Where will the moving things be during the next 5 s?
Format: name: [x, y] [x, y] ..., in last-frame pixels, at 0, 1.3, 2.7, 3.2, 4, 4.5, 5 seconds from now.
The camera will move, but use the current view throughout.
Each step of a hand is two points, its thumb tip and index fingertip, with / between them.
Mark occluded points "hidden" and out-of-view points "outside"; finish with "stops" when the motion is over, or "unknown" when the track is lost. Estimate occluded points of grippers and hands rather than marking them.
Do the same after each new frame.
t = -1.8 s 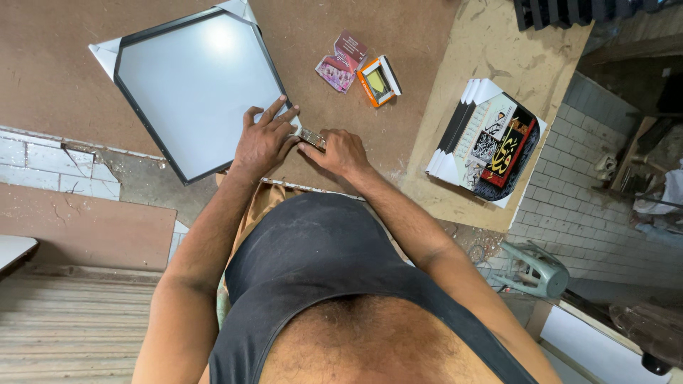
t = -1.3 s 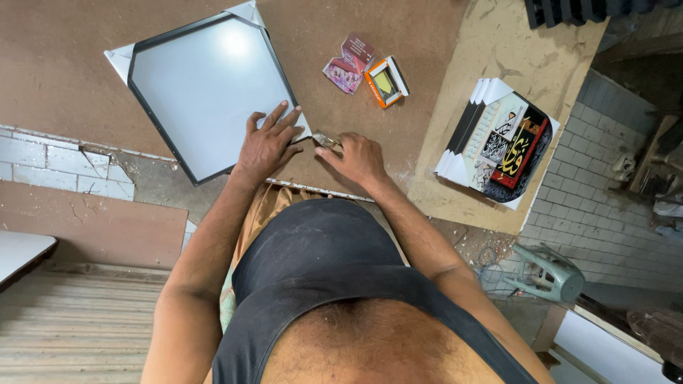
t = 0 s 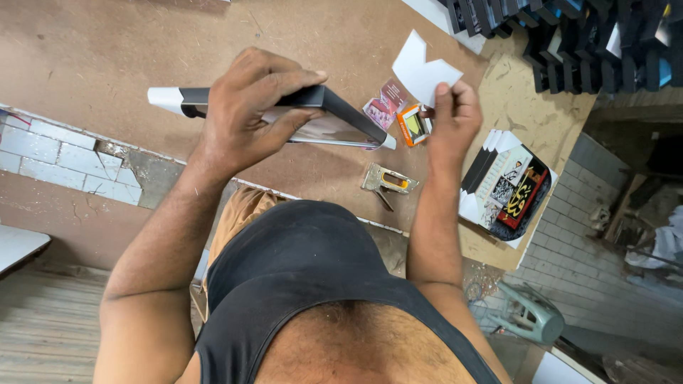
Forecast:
black-framed horse picture: [293, 115] [301, 134] [249, 104] [253, 110] [340, 92] [277, 31] outside
metal staple gun with yellow grip: [387, 182] [387, 182] [351, 163] [348, 165] [451, 174] stops
white cardboard corner protector: [165, 99] [194, 110] [225, 181] [228, 182] [230, 169] [188, 128] [198, 102]
white cardboard corner protector: [424, 70] [350, 143] [331, 149] [333, 147] outside outside outside
left hand: [319, 114]/[319, 75] [345, 160]/[336, 133] [333, 163]/[324, 154] [333, 166]/[328, 154] [236, 91]/[245, 90] [190, 53]/[168, 1] [136, 11]/outside
right hand: [444, 85]/[440, 86] [354, 129]/[352, 130] [344, 172]/[360, 175] [339, 168]/[353, 170] [407, 140]/[388, 124] [379, 57]/[362, 49] outside

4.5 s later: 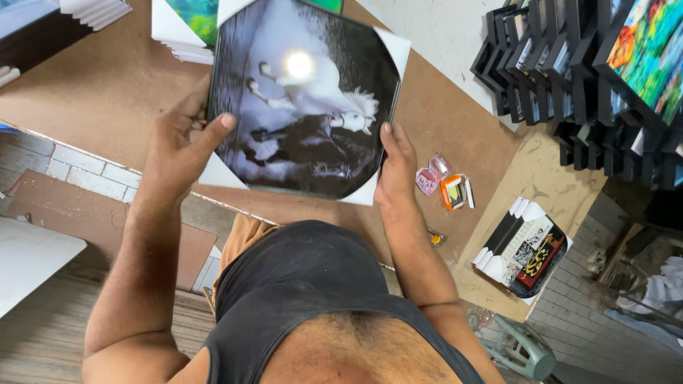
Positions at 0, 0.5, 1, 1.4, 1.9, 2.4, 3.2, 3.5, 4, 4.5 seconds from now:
black-framed horse picture: [304, 98] [271, 29] outside outside outside outside stops
black-framed colorful boat picture: [649, 59] [649, 59] [649, 59] [649, 59] [649, 59] hidden hidden outside outside [386, 153]
white cardboard corner protector: [219, 174] [236, 162] [354, 77] [339, 71] [334, 67] outside stops
white cardboard corner protector: [233, 9] [200, 19] [165, 29] [178, 43] [176, 28] [232, 33] hidden hidden hidden hidden
left hand: [232, 119]/[220, 75] [201, 95]/[187, 54] [257, 86]/[250, 61] [188, 80]/[168, 72] [176, 56]/[150, 46] [296, 187]/[290, 170] [414, 229]/[420, 217] [360, 177]/[356, 162] [331, 181]/[326, 169] [278, 98]/[269, 70]
right hand: [388, 125]/[374, 116] [515, 62]/outside [362, 27]/[361, 2] [362, 64]/[399, 33] [328, 88]/[341, 89] [326, 158]/[322, 137] [322, 173]/[347, 149] [565, 11]/[547, 4] [531, 124]/[528, 116] [372, 206]/[372, 191]

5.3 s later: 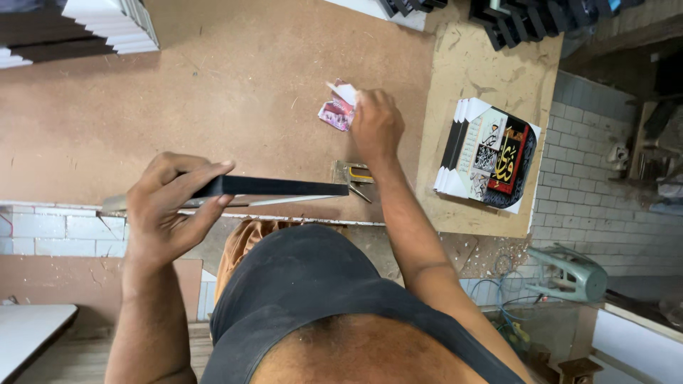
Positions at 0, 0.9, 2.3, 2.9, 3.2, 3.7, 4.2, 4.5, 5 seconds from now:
metal staple gun with yellow grip: [354, 174] [354, 174] [374, 180] [337, 186] [319, 186] [333, 189] [389, 177] stops
black-framed colorful boat picture: [251, 192] [232, 194] [229, 158] [209, 155] [209, 155] [217, 152] [262, 161] [262, 167] [258, 159]
white cardboard corner protector: [344, 93] [305, 180] [313, 178] [304, 176] [304, 173] [303, 177] [142, 111] [117, 108] [91, 104]
left hand: [230, 193]/[225, 164] [285, 188]/[278, 177] [315, 192]/[309, 183] [304, 192]/[297, 183] [306, 191]/[298, 182] [287, 200]/[281, 183] [134, 185]/[159, 170] [168, 190]/[164, 161] [171, 187]/[159, 155]
right hand: [360, 103]/[361, 99] [327, 185]/[332, 171] [367, 203]/[379, 179] [329, 195]/[347, 195] [314, 196]/[332, 195] [326, 194]/[344, 187] [349, 175]/[343, 150] [366, 198]/[347, 176] [427, 176]/[357, 175]

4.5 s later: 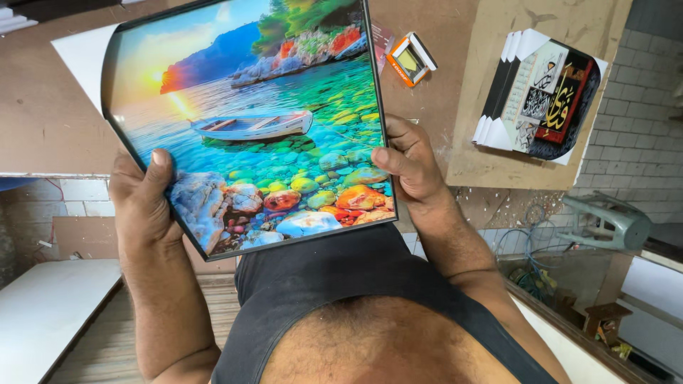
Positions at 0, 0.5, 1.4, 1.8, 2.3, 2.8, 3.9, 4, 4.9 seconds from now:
black-framed colorful boat picture: [251, 123] [243, 114] [247, 135] [255, 160] [230, 127] [164, 78] [226, 51] [215, 99] [188, 151]
white cardboard corner protector: [85, 59] [52, 56] [38, 100] [43, 113] [4, 101] outside [155, 173] [184, 196] [111, 150]
left hand: [159, 152]/[158, 119] [160, 149]/[150, 113] [157, 180]/[119, 137] [163, 195]/[122, 146] [138, 182]/[106, 142] [73, 150]/[42, 117] [35, 173]/[16, 124] [28, 163]/[19, 107] [294, 147]/[286, 130]
right hand: [379, 154]/[359, 129] [454, 127]/[371, 127] [381, 148]/[370, 130] [420, 125]/[410, 67] [393, 65]/[376, 9] [358, 96]/[354, 59] [348, 149]/[351, 97] [338, 152]/[334, 113] [337, 75]/[342, 71]

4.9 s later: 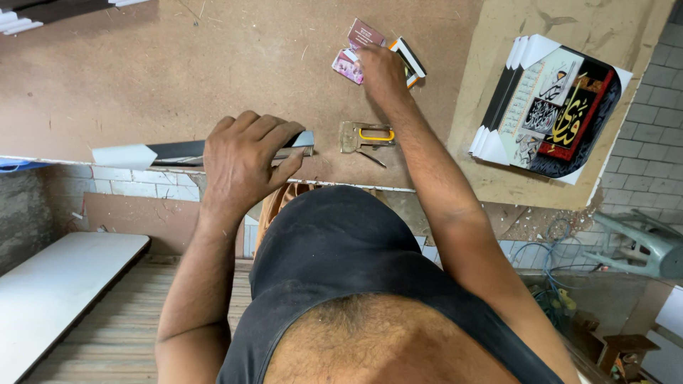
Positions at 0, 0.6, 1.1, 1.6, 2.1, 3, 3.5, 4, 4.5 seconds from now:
metal staple gun with yellow grip: [368, 137] [368, 137] [368, 137] [368, 137] [368, 137] [381, 129] [364, 135] [411, 120] [466, 120]
black-framed colorful boat picture: [197, 154] [237, 143] [259, 144] [266, 162] [269, 162] [245, 121] [252, 114] [253, 119] [271, 136]
white cardboard corner protector: [123, 156] [149, 159] [183, 157] [200, 176] [205, 179] [263, 196] [266, 195] [258, 196] hidden
white cardboard corner protector: [353, 54] [328, 116] [330, 130] [336, 142] [331, 149] [341, 122] [346, 123] [342, 132] [138, 173]
left hand: [304, 146]/[295, 129] [322, 149]/[294, 109] [317, 132]/[319, 133] [335, 151]/[326, 155] [331, 161]/[332, 140] [342, 138]/[340, 129] [348, 139]/[342, 132] [323, 156]/[316, 151] [196, 174]/[174, 151]
right hand: [356, 63]/[361, 58] [345, 138]/[351, 121] [338, 141]/[343, 128] [341, 142]/[339, 136] [317, 134]/[322, 141] [379, 138]/[397, 126] [360, 141]/[378, 136] [389, 141]/[410, 113] [362, 138]/[366, 107]

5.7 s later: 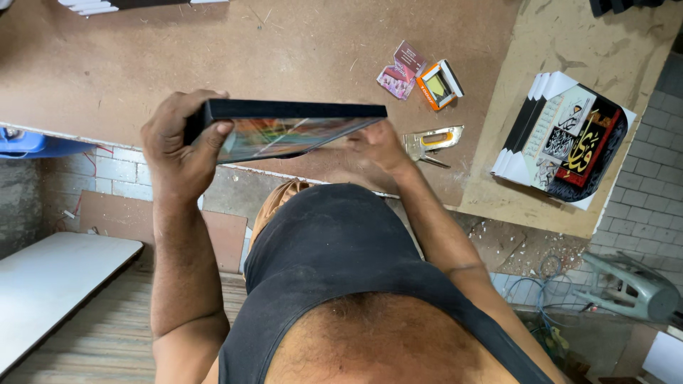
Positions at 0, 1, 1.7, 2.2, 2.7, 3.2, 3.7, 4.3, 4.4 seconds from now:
black-framed colorful boat picture: [283, 128] [298, 126] [290, 118] [293, 150] [272, 141] [288, 135] [321, 122] [330, 127] [323, 127]
white cardboard corner protector: hidden [414, 217] [400, 198] hidden hidden hidden hidden hidden hidden
white cardboard corner protector: hidden [243, 242] [246, 219] [223, 200] [136, 150] [219, 119] [263, 99] [279, 108] [271, 110]
left hand: [233, 116]/[217, 98] [207, 159]/[210, 135] [221, 147]/[217, 133] [167, 155]/[163, 145] [291, 144]/[291, 124] [378, 161]/[385, 143] [390, 160]/[393, 113] [380, 151]/[383, 136] [381, 149]/[379, 135]
right hand: [345, 136]/[346, 108] [432, 127]/[411, 107] [403, 139]/[407, 107] [447, 130]/[458, 102] [383, 110]/[405, 82] [393, 89]/[397, 84] [398, 155]/[406, 145] [382, 154]/[390, 143] [380, 156]/[390, 145]

